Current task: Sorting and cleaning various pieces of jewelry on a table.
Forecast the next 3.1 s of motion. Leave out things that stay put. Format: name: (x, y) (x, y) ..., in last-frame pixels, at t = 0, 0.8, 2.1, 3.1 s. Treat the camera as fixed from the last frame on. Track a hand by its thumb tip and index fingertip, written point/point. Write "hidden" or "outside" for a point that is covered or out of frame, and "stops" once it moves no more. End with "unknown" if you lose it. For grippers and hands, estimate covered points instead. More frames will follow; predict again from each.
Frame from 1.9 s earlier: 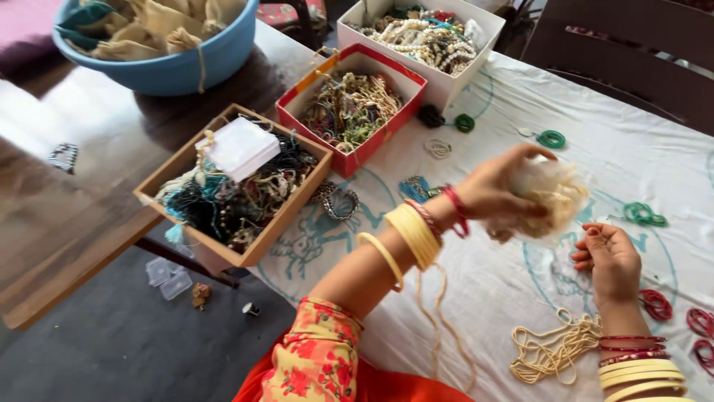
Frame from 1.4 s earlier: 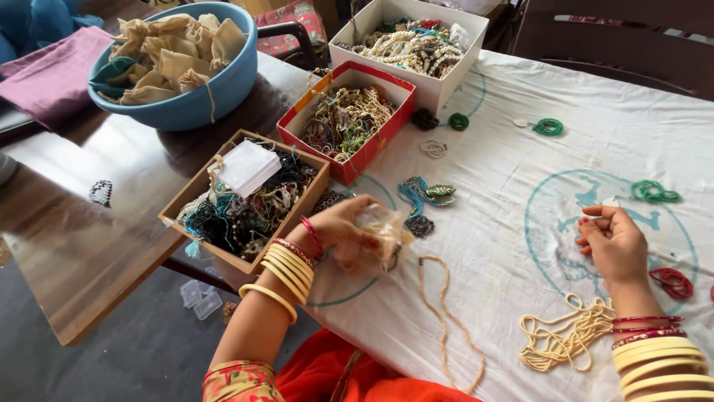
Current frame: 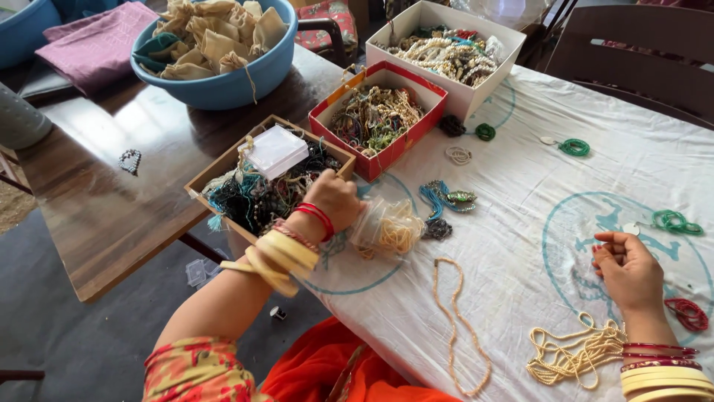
silver chain bracelet: hidden (358, 153) (374, 126) (374, 126)
brown box of dark jewelry: (271, 183) (271, 183) (271, 183) (301, 209)
left hand: (351, 205)/(338, 209) (358, 156)/(344, 143) (322, 104)/(310, 89) (281, 149)/(265, 167)

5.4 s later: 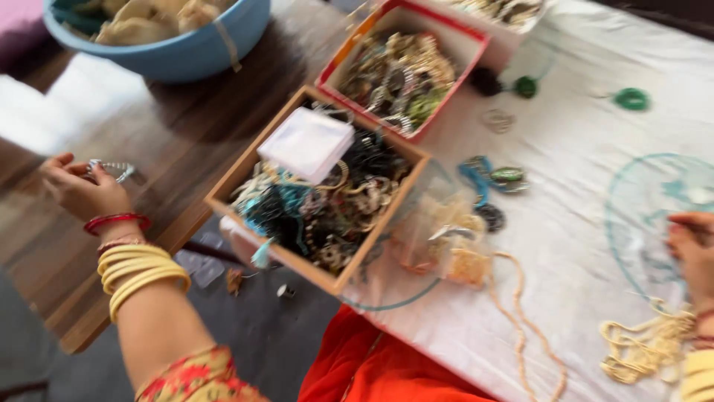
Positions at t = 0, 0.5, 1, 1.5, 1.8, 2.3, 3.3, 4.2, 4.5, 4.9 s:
small blue beaded bracelet: (109, 171) (386, 94) (423, 118) stops
cream multi-strand bead necklace: (647, 344) (647, 344) (647, 344) (647, 344) (647, 344) (658, 344) (680, 344) outside (699, 300) (697, 303)
left hand: (99, 168)/(72, 153) (391, 59)/(386, 22) outside (686, 284)/(670, 271) (692, 339)/(681, 315) (693, 272)/(686, 264) outside (689, 280)/(681, 267) (641, 258)/(637, 237) (627, 253)/(632, 239)
right hand: (667, 232)/(670, 231) (673, 250)/(671, 243) (666, 240)/(660, 233) (708, 251)/(701, 243) outside outside outside outside outside outside

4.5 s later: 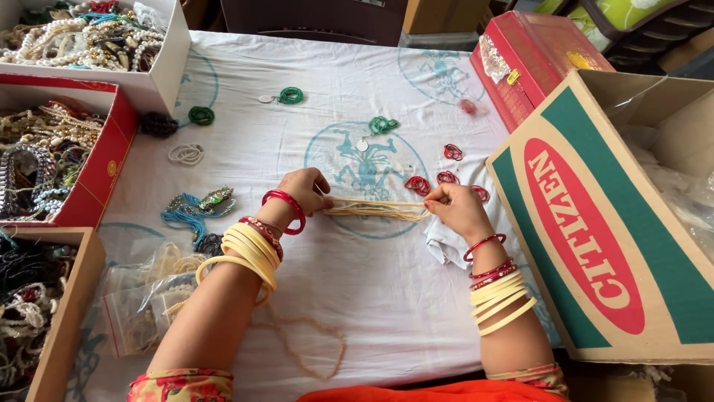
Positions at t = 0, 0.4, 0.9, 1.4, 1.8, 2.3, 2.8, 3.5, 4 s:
cream multi-strand bead necklace: (377, 209) (379, 211) (376, 211) (374, 211) (340, 213) (364, 216) (419, 219) (413, 214) (367, 217)
small white cleaning cloth: (445, 242) (445, 242) (445, 242) (440, 238) (353, 215) (407, 203) (339, 200) (353, 203) (406, 179)
left hand: (333, 204)/(325, 190) (327, 206)/(325, 192) (329, 206)/(323, 199) (329, 213)/(321, 205) (328, 217)/(323, 208) (328, 218)/(324, 210) (328, 218)/(325, 211) (324, 214)/(321, 209) (327, 220)/(323, 206)
right hand: (427, 202)/(429, 200) (431, 201)/(432, 198) (431, 197)/(419, 189) (439, 237)/(444, 213) (378, 210)/(370, 194) (419, 221)/(410, 208) (361, 228)/(344, 204) (360, 225)/(346, 201) (405, 200)/(400, 189)

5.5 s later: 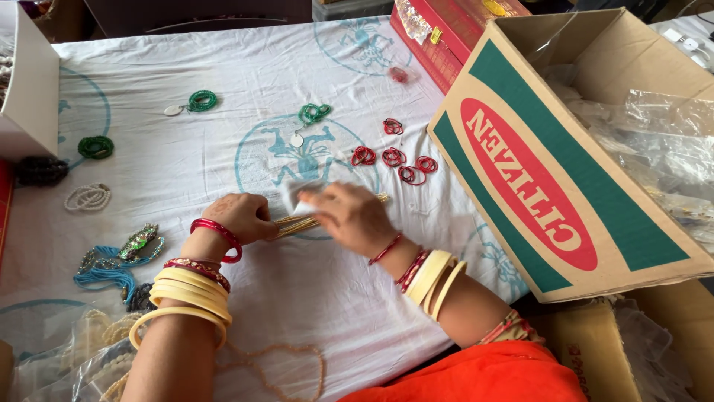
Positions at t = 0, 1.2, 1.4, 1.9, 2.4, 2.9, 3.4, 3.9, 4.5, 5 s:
cream multi-strand bead necklace: (299, 224) (307, 215) (359, 206) (306, 209) (274, 223) (313, 212) (296, 218) (270, 218) (286, 214) (269, 217)
small white cleaning cloth: (301, 199) (328, 178) (269, 219) (353, 193) (298, 215) (345, 177) (348, 201) (280, 225) (312, 213) (287, 238)
left hand: (275, 231)/(261, 225) (259, 227)/(248, 220) (259, 228)/(249, 221) (257, 225)/(247, 218) (254, 225)/(243, 218) (252, 218)/(245, 208) (252, 214)/(246, 209) (258, 215)/(251, 208) (260, 214)/(252, 212) (253, 220)/(246, 216)
right hand: (318, 212)/(308, 193) (338, 198)/(326, 188) (295, 227)/(273, 212) (361, 202)/(350, 194) (327, 213)/(307, 212) (367, 189)/(358, 183) (370, 212)/(359, 197) (298, 209)/(283, 202) (320, 206)/(302, 206) (307, 229)/(281, 232)

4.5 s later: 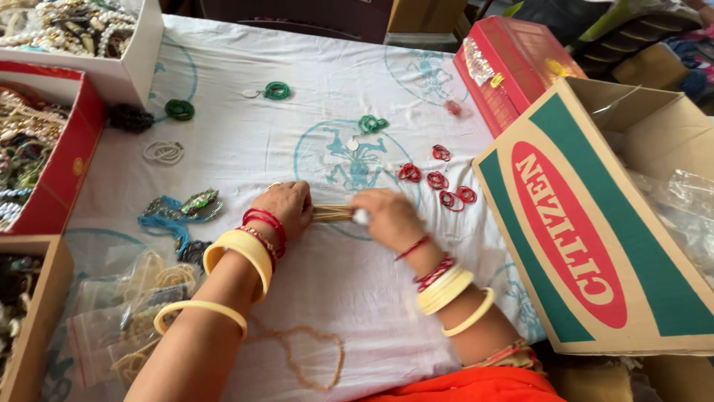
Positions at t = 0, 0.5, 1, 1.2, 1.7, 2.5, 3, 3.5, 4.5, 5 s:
cream multi-strand bead necklace: (334, 212) (319, 211) (322, 219) (398, 215) (335, 218) (344, 221) (310, 218) (330, 219) (368, 220) (375, 187)
small white cleaning cloth: (361, 216) (338, 232) (343, 211) (331, 231) (356, 203) (400, 222) (336, 218) (365, 221) (423, 180) (434, 176)
left hand: (310, 207)/(303, 202) (305, 210)/(298, 205) (300, 213)/(294, 208) (297, 215)/(291, 210) (301, 217)/(293, 213) (299, 221)/(290, 207) (305, 215)/(286, 208) (303, 218)/(285, 215) (342, 180)/(341, 175) (390, 225)/(398, 217)
right hand: (370, 211)/(354, 207) (358, 229)/(334, 226) (360, 216)/(338, 207) (351, 231)/(325, 228) (374, 207)/(359, 195) (401, 226)/(389, 223) (361, 216)/(334, 205) (382, 227)/(357, 228) (425, 182)/(425, 175) (438, 179)/(438, 168)

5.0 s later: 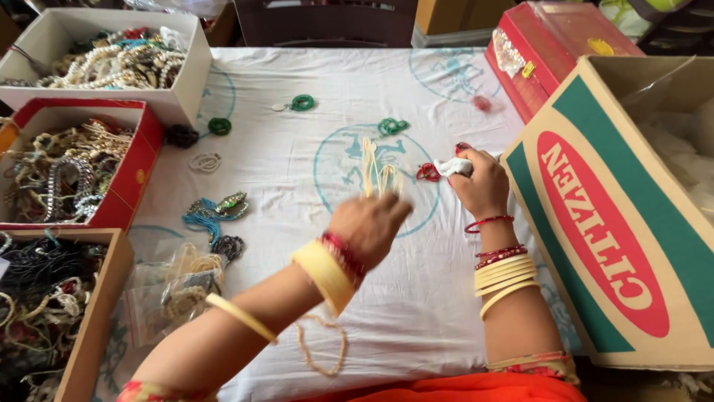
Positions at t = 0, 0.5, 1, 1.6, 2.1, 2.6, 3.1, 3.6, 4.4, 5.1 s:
cream multi-strand bead necklace: (379, 179) (373, 199) (375, 219) (382, 232) (384, 228) (377, 248) (397, 205) (382, 235) (391, 234) (384, 210)
small white cleaning cloth: (453, 168) (347, 243) (376, 169) (382, 180) (398, 182) (362, 226) (348, 244) (393, 177) (439, 184) (439, 224)
left hand: (394, 215)/(404, 208) (365, 288)/(372, 282) (366, 286)/(371, 280) (368, 280)/(363, 277) (368, 277)/(360, 277) (363, 280)/(356, 279) (359, 282)/(356, 280) (358, 287)/(353, 285) (359, 290)/(353, 283) (351, 242)/(342, 233)
right hand: (457, 171)/(458, 160) (371, 247)/(354, 236) (388, 183)/(386, 154) (390, 188)/(388, 168) (406, 192)/(397, 180) (379, 232)/(366, 220) (372, 240)/(353, 227) (402, 189)/(394, 173) (443, 185)/(442, 176) (345, 254)/(325, 219)

